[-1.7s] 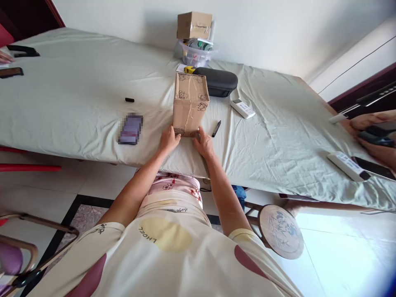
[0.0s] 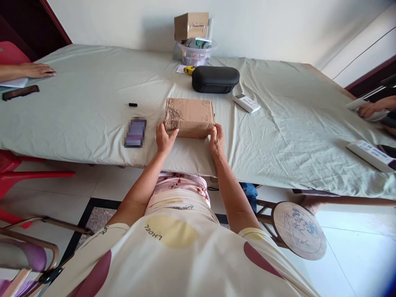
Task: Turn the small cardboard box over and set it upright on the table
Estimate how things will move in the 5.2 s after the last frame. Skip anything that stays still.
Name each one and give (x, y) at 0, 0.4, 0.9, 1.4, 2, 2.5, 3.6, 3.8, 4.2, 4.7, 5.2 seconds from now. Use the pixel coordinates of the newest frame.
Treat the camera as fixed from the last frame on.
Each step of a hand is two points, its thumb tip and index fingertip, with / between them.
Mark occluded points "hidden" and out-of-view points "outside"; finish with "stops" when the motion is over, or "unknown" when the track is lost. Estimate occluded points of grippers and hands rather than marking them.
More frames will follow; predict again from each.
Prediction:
left hand: (176, 128)/(166, 123) (175, 125)/(168, 125) (173, 131)/(157, 118) (175, 132)/(160, 119) (173, 135)/(162, 122) (187, 136)/(168, 121) (177, 127)/(168, 114) (184, 120)/(179, 116) (179, 119)/(180, 118) (173, 124)/(181, 118) (181, 128)/(187, 119)
right hand: (212, 126)/(209, 125) (216, 125)/(211, 131) (199, 134)/(205, 135) (199, 138)/(204, 138) (202, 137)/(207, 136) (193, 134)/(216, 120) (207, 135)/(206, 133) (207, 135)/(205, 133) (207, 135)/(205, 133) (211, 126)/(216, 114) (190, 132)/(191, 120)

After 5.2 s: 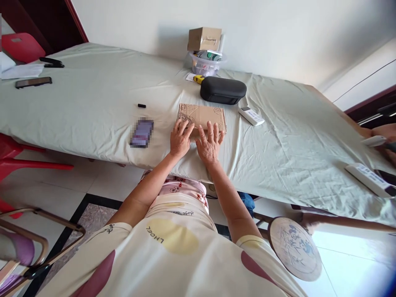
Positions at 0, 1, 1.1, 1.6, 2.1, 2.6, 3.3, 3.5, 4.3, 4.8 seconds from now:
small cardboard box with doodles: (202, 120) (190, 118) (190, 118) (196, 121) (195, 120) (199, 116) (198, 117) (198, 117) (196, 118) (195, 116)
left hand: (187, 133)/(193, 124) (197, 140)/(193, 125) (196, 140)/(192, 125) (187, 136)/(190, 130) (182, 136)/(183, 127) (182, 133)/(178, 130) (179, 138)/(178, 141) (178, 138)/(177, 140) (181, 134)/(177, 138) (191, 141)/(170, 120)
right hand: (196, 138)/(197, 126) (197, 142)/(194, 131) (199, 140)/(198, 129) (215, 134)/(218, 125) (211, 134)/(210, 129) (217, 134)/(216, 126) (200, 142)/(202, 141) (198, 143)/(202, 144) (198, 145)/(200, 147) (190, 148)/(186, 148)

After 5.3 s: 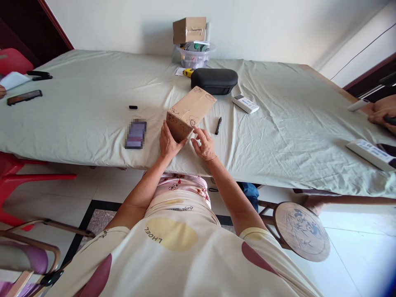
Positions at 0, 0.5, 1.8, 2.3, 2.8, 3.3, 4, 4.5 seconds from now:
left hand: (189, 138)/(165, 120) (185, 142)/(168, 119) (170, 130)/(167, 122) (185, 134)/(167, 128) (186, 135)/(167, 127) (173, 132)/(165, 127) (171, 133)/(164, 124) (170, 134)/(164, 124)
right hand: (191, 138)/(189, 126) (207, 129)/(210, 116) (209, 127)/(212, 128) (195, 132)/(213, 122) (192, 133)/(215, 120) (206, 134)/(207, 131) (210, 134)/(209, 130) (212, 127)/(210, 132)

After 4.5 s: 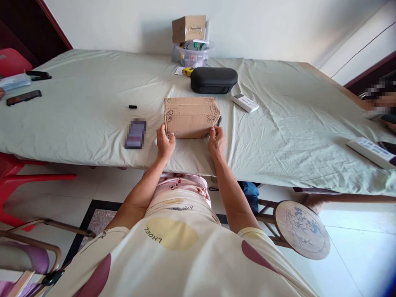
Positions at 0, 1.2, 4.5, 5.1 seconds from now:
left hand: (170, 134)/(164, 124) (189, 132)/(193, 118) (214, 141)/(217, 129) (196, 129)/(197, 117)
right hand: (212, 126)/(210, 131) (195, 131)/(197, 118) (208, 131)/(208, 118) (199, 133)/(197, 120)

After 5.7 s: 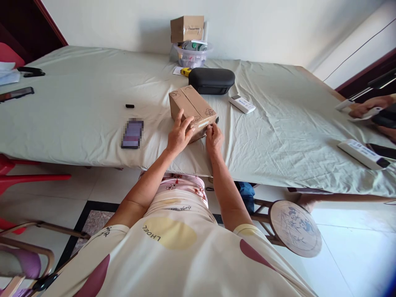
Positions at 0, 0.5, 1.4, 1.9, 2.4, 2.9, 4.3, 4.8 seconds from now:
left hand: (193, 126)/(193, 118) (180, 136)/(180, 127) (187, 136)/(180, 124) (181, 134)/(177, 124) (179, 133)/(177, 121) (174, 129)/(178, 121) (190, 131)/(179, 127) (177, 129)/(178, 125)

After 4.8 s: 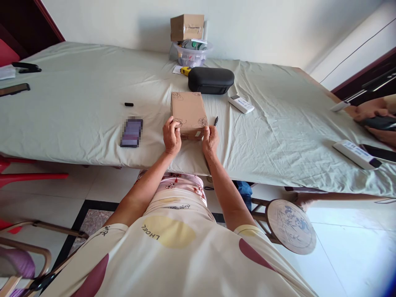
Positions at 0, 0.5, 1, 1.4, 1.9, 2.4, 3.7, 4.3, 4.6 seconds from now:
left hand: (177, 128)/(178, 124) (172, 126)/(171, 118) (176, 130)/(170, 121) (177, 133)/(171, 122) (174, 133)/(170, 122) (175, 134)/(173, 122) (176, 134)/(172, 122) stops
right hand: (207, 126)/(203, 130) (207, 127)/(202, 129) (199, 134)/(200, 130) (200, 134)/(199, 132) (200, 134)/(201, 134) (202, 126)/(204, 128) (199, 129)/(202, 132) (209, 125)/(212, 120) (210, 129)/(210, 127)

